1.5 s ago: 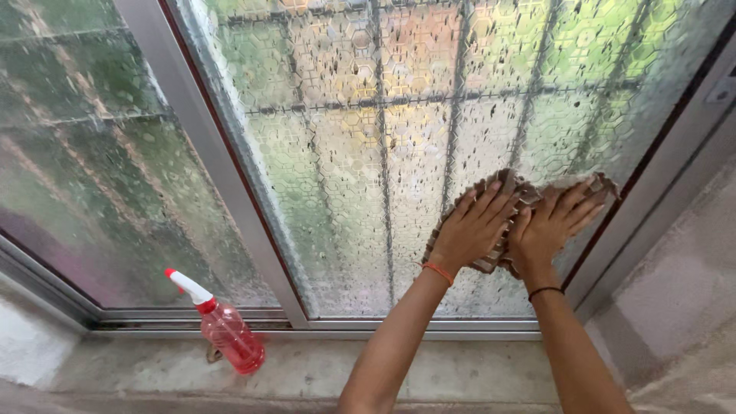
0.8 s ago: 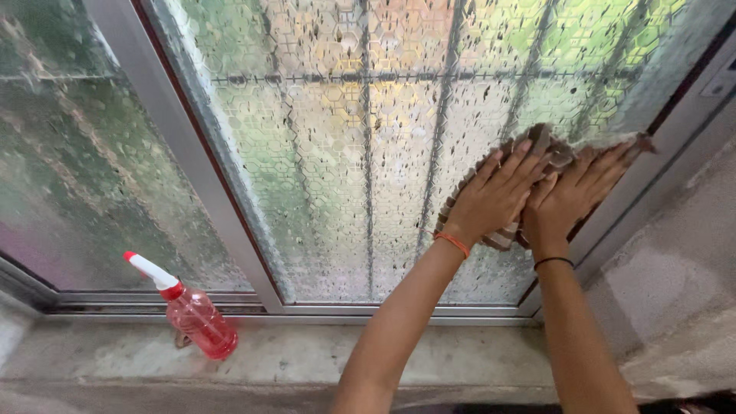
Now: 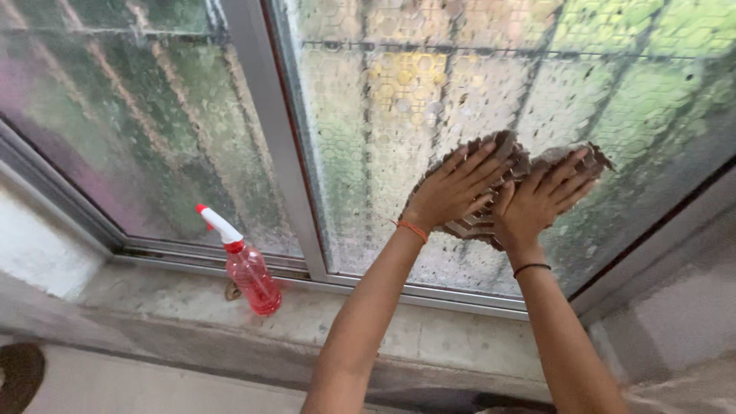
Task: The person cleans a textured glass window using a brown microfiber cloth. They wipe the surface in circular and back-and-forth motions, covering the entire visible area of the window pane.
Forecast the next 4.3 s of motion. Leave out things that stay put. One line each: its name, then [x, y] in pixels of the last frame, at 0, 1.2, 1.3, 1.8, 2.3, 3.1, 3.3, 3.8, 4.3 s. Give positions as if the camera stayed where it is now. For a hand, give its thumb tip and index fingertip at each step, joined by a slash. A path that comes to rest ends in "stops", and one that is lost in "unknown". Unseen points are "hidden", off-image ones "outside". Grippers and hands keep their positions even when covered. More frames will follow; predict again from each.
brown patterned cloth: [506, 187] [426, 219] [454, 220] [550, 239] [514, 261] [368, 240] [352, 247] [391, 281] [490, 296]
left hand: [491, 198]/[508, 161] [424, 230]/[410, 203] [449, 232]/[440, 206] [544, 248]/[554, 220] [511, 265]/[532, 245] [357, 248]/[352, 224] [344, 257]/[333, 232] [386, 290]/[362, 267] [483, 311]/[472, 276]
right hand: [511, 177]/[553, 150] [423, 218]/[435, 193] [450, 219]/[468, 196] [547, 236]/[575, 215] [524, 260]/[563, 255] [362, 241]/[382, 223] [344, 252]/[352, 228] [404, 283]/[389, 264] [497, 307]/[506, 283]

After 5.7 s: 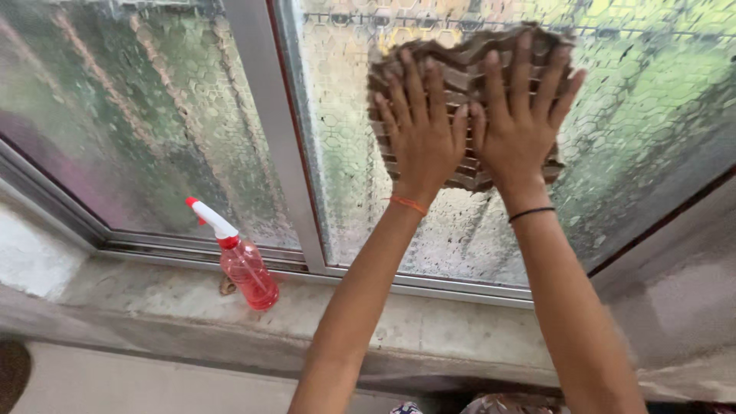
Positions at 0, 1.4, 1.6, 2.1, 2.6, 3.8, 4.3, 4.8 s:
brown patterned cloth: [469, 106] [440, 40] [534, 27] [703, 84] [620, 91] [340, 176] [335, 225] [351, 255]
left hand: [464, 104]/[429, 61] [426, 21]/outside [529, 6]/outside [724, 88]/outside [629, 94]/[668, 41] [337, 168]/[332, 152] [331, 223]/[324, 207] [355, 259]/[338, 244]
right hand: [477, 100]/[492, 56] [452, 17]/outside outside [725, 89]/outside [618, 96]/[678, 60] [346, 174]/[348, 151] [336, 228]/[336, 213] [369, 259]/[353, 244]

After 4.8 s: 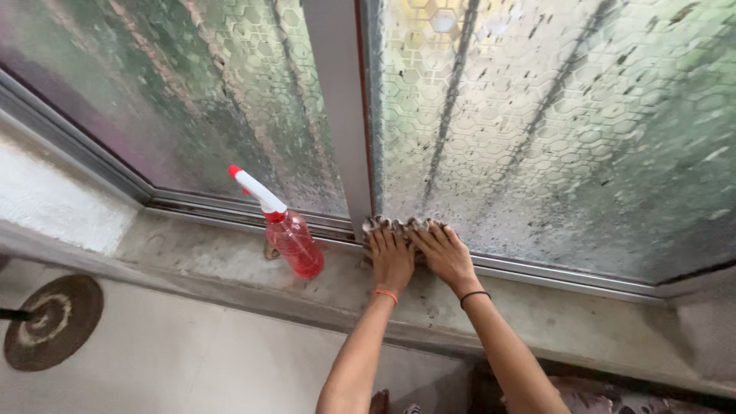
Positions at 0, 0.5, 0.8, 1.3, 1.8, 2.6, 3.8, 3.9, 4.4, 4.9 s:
brown patterned cloth: [408, 240] [512, 208] [692, 119] [713, 210] [617, 267] outside [427, 166] [421, 186] [405, 240] [465, 267]
left hand: [413, 244]/[394, 226] [499, 212]/[479, 180] [664, 129]/[681, 74] [699, 219]/outside [609, 269]/[650, 257] [718, 192]/outside [416, 163]/[405, 143] [408, 184]/[399, 163] [398, 245]/[388, 224] [469, 269]/[446, 248]
right hand: [429, 246]/[411, 228] [529, 202]/[535, 175] [721, 100]/outside outside [630, 265]/[670, 263] outside [419, 152]/[424, 111] [409, 174]/[410, 140] [403, 239]/[395, 219] [479, 273]/[466, 252]

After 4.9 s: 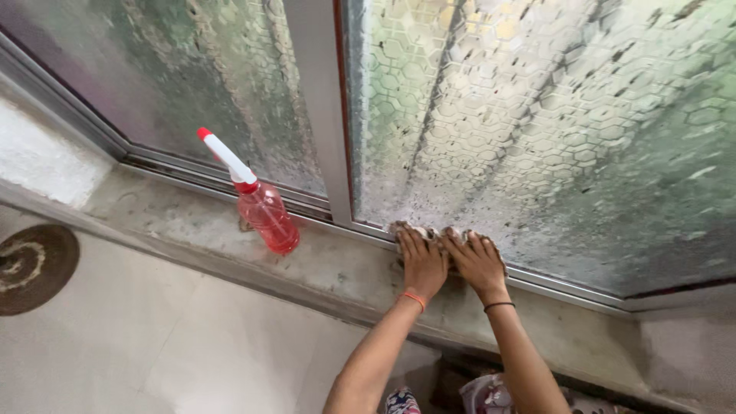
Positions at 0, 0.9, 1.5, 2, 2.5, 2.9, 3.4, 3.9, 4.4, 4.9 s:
brown patterned cloth: [444, 250] [528, 100] [424, 202] [406, 230] [441, 188] [441, 44] [372, 179] [368, 227] [394, 162] [693, 105]
left hand: [447, 252]/[428, 230] [512, 104]/[519, 59] [424, 202]/[422, 185] [399, 235]/[397, 221] [442, 192]/[434, 161] [427, 51]/[417, 7] [366, 176]/[352, 153] [367, 233]/[357, 211] [398, 156]/[377, 122] [716, 110]/outside
right hand: [457, 257]/[446, 236] [529, 105]/[573, 55] [428, 204]/[439, 192] [411, 234]/[410, 223] [448, 190]/[453, 162] [451, 47]/outside [362, 176]/[370, 156] [384, 235]/[372, 216] [402, 155]/[396, 123] [717, 97]/outside

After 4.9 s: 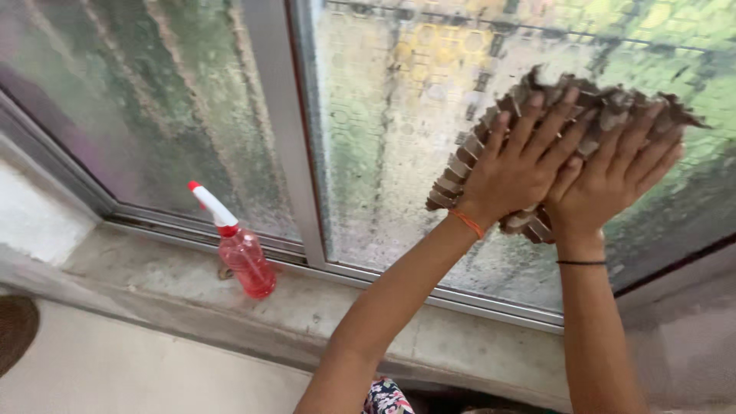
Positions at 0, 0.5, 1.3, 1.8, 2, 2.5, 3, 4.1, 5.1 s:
brown patterned cloth: [560, 155] [641, 231] [349, 106] [428, 51] [586, 59] [730, 154] [635, 92] [644, 1] [595, 160]
left hand: [572, 159]/[582, 111] [649, 238]/[688, 213] [345, 113]/[328, 63] [426, 45]/outside [574, 46]/outside outside [631, 91]/[676, 26] outside [592, 163]/[635, 129]
right hand: [578, 149]/[623, 109] [643, 222]/[703, 207] [345, 99]/[353, 50] [434, 33]/outside [603, 34]/outside outside [656, 77]/outside outside [621, 145]/[701, 121]

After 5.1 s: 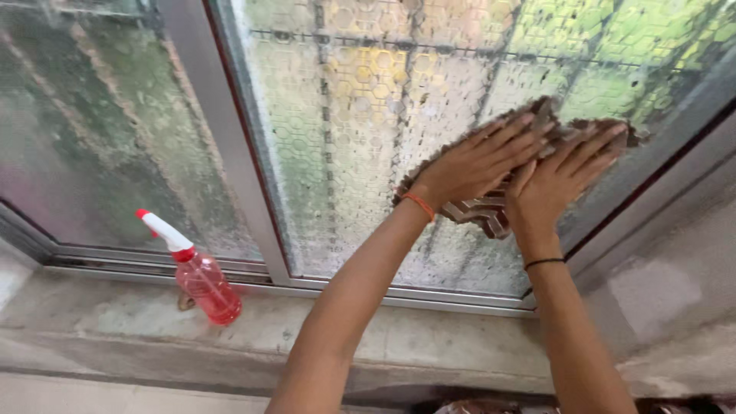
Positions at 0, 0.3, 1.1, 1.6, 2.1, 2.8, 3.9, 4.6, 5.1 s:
brown patterned cloth: [517, 164] [367, 131] [473, 199] [552, 211] [504, 256] [320, 232] [505, 255] [376, 276] [311, 254]
left hand: [516, 168]/[543, 137] [362, 138]/[362, 91] [470, 203]/[469, 174] [548, 222]/[563, 198] [502, 257]/[522, 240] [316, 242]/[305, 222] [502, 261]/[520, 247] [368, 280]/[385, 265] [309, 267]/[307, 240]
right hand: [536, 151]/[590, 127] [381, 118]/[405, 76] [476, 193]/[496, 160] [549, 203]/[579, 190] [505, 247]/[533, 229] [317, 240]/[324, 213] [507, 248]/[531, 233] [385, 271]/[424, 274] [306, 258]/[325, 230]

